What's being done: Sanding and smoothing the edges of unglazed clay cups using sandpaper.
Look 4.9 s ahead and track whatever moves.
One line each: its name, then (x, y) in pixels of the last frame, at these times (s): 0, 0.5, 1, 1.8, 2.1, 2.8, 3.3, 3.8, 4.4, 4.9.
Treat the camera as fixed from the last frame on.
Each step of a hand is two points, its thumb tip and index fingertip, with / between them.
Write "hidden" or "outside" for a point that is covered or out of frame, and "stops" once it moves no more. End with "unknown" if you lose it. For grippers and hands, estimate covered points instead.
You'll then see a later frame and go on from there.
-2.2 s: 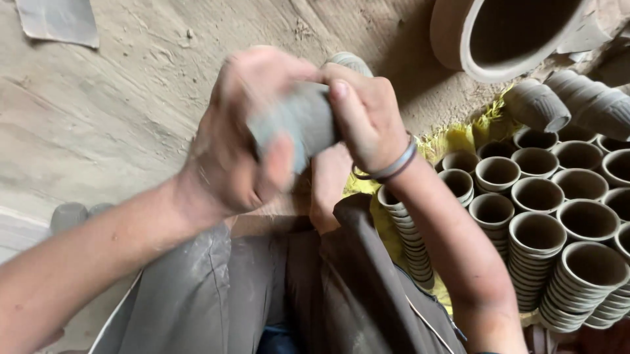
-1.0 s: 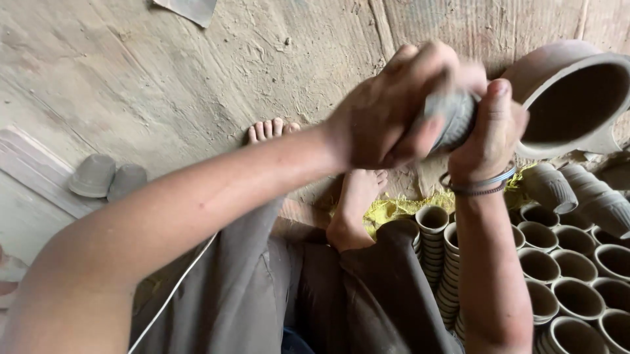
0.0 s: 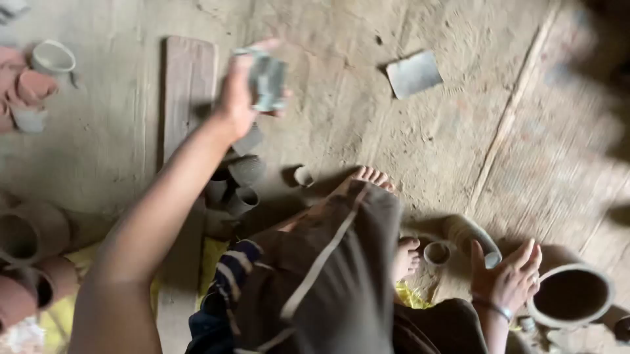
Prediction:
folded blue-grey sandpaper: (264, 81) (200, 144) (229, 149) (344, 192) (369, 171) (434, 191) (425, 239) (423, 203) (440, 205) (455, 214)
ribbed grey clay cup: (248, 139) (248, 139) (238, 141) (389, 171) (430, 207) (480, 208) (464, 210) (446, 213) (456, 222) (465, 228)
left hand: (250, 51)/(273, 44) (175, 127)/(192, 120) (212, 131)/(222, 134) (338, 168)/(375, 162) (367, 160)/(388, 132) (434, 195)/(455, 188) (445, 210)/(465, 194) (437, 173)/(450, 196) (449, 215)/(470, 201) (460, 195)/(473, 195)
right hand: (469, 245)/(526, 243) (464, 273)/(489, 252) (426, 248)/(426, 228) (453, 182)/(407, 165) (467, 181)/(423, 181) (500, 194)/(470, 196) (450, 221)/(447, 214) (458, 202)/(459, 191) (471, 203)/(453, 200) (475, 213)/(458, 210)

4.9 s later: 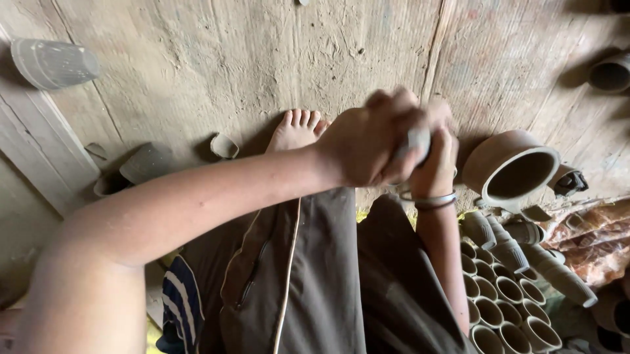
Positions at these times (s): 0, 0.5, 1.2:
folded blue-grey sandpaper: (411, 146) (387, 139) (347, 156)
ribbed grey clay cup: (422, 146) (402, 146) (477, 232)
left hand: (414, 124)/(427, 114) (400, 111)/(407, 127) (349, 126)/(373, 138)
right hand: (431, 129)/(413, 128) (438, 129)/(425, 130) (459, 226)/(494, 234)

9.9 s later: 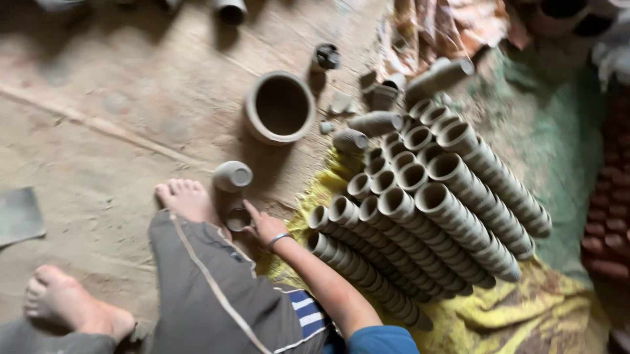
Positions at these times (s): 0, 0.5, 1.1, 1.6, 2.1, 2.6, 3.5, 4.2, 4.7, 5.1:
folded blue-grey sandpaper: hidden outside outside outside outside (32, 307) (35, 301) (46, 287) (25, 309) (104, 281)
ribbed grey clay cup: hidden hidden hidden outside (106, 266) (121, 271) (87, 278) (100, 271) (138, 280) (141, 259)
right hand: (244, 231)/(245, 201) (274, 224)/(263, 224) (86, 286)/(65, 270) (19, 271)/(34, 246) (83, 289)/(77, 254) (63, 278)/(75, 277) (32, 299)/(39, 270) (41, 280)/(76, 257) (99, 268)/(91, 262) (78, 277)/(76, 256)

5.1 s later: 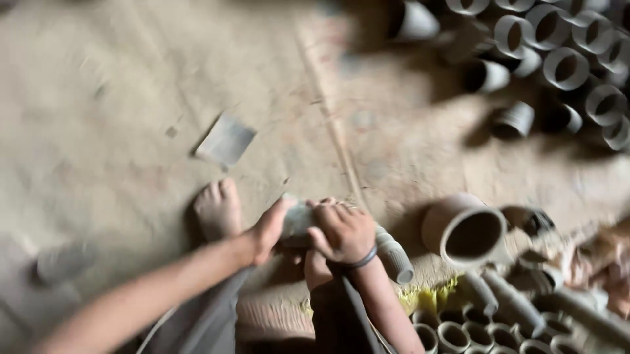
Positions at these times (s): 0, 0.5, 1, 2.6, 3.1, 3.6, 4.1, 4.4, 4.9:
folded blue-grey sandpaper: (293, 222) (293, 242) (289, 212) hidden (120, 45) (247, 221) (265, 206) (286, 215) (287, 202)
ribbed grey clay cup: (311, 222) (307, 220) (303, 218) (324, 174) stops
ribbed grey clay cup: hidden hidden hidden hidden outside (314, 198) (297, 215) (307, 213) (309, 203)
left hand: (288, 193)/(309, 197) (309, 250)/(312, 243) (283, 199)/(292, 195) (149, 22)/outside (122, 51)/(104, 31) (261, 203)/(268, 215) (261, 185)/(289, 172) (281, 209)/(289, 178) (288, 201)/(298, 180)
right hand: (312, 224)/(320, 206) (342, 208)/(326, 214) (310, 210)/(306, 202) (311, 216)/(313, 192) (294, 221)/(298, 202) (339, 191)/(298, 188) (286, 213)/(297, 194) (303, 208)/(301, 194) (316, 188)/(315, 194)

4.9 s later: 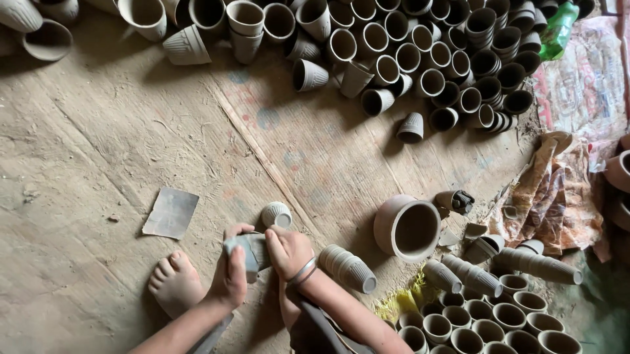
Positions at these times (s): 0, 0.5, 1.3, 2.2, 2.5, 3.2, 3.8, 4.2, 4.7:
folded blue-grey sandpaper: (242, 256) (254, 260) (232, 252) (231, 254) (246, 261) (247, 262) (233, 255) (240, 285) (193, 269)
ribbed grey clay cup: (260, 250) (269, 256) (253, 253) (251, 252) (263, 259) (266, 254) (251, 252) (243, 282) (249, 285)
left hand: (242, 255)/(248, 232) (249, 260)/(251, 227) (225, 238)/(244, 232) (224, 232)/(245, 224) (251, 301)/(265, 264) (233, 247)/(245, 230) (224, 236)/(245, 227) (241, 295)/(249, 263) (200, 253)/(207, 238)
right hand: (268, 234)/(269, 240) (264, 262)/(263, 236) (257, 242)/(257, 236) (253, 251)/(257, 231) (262, 259)/(252, 247) (266, 246)/(260, 236) (254, 250)/(261, 237) (244, 260)/(240, 276) (247, 277)/(251, 253)

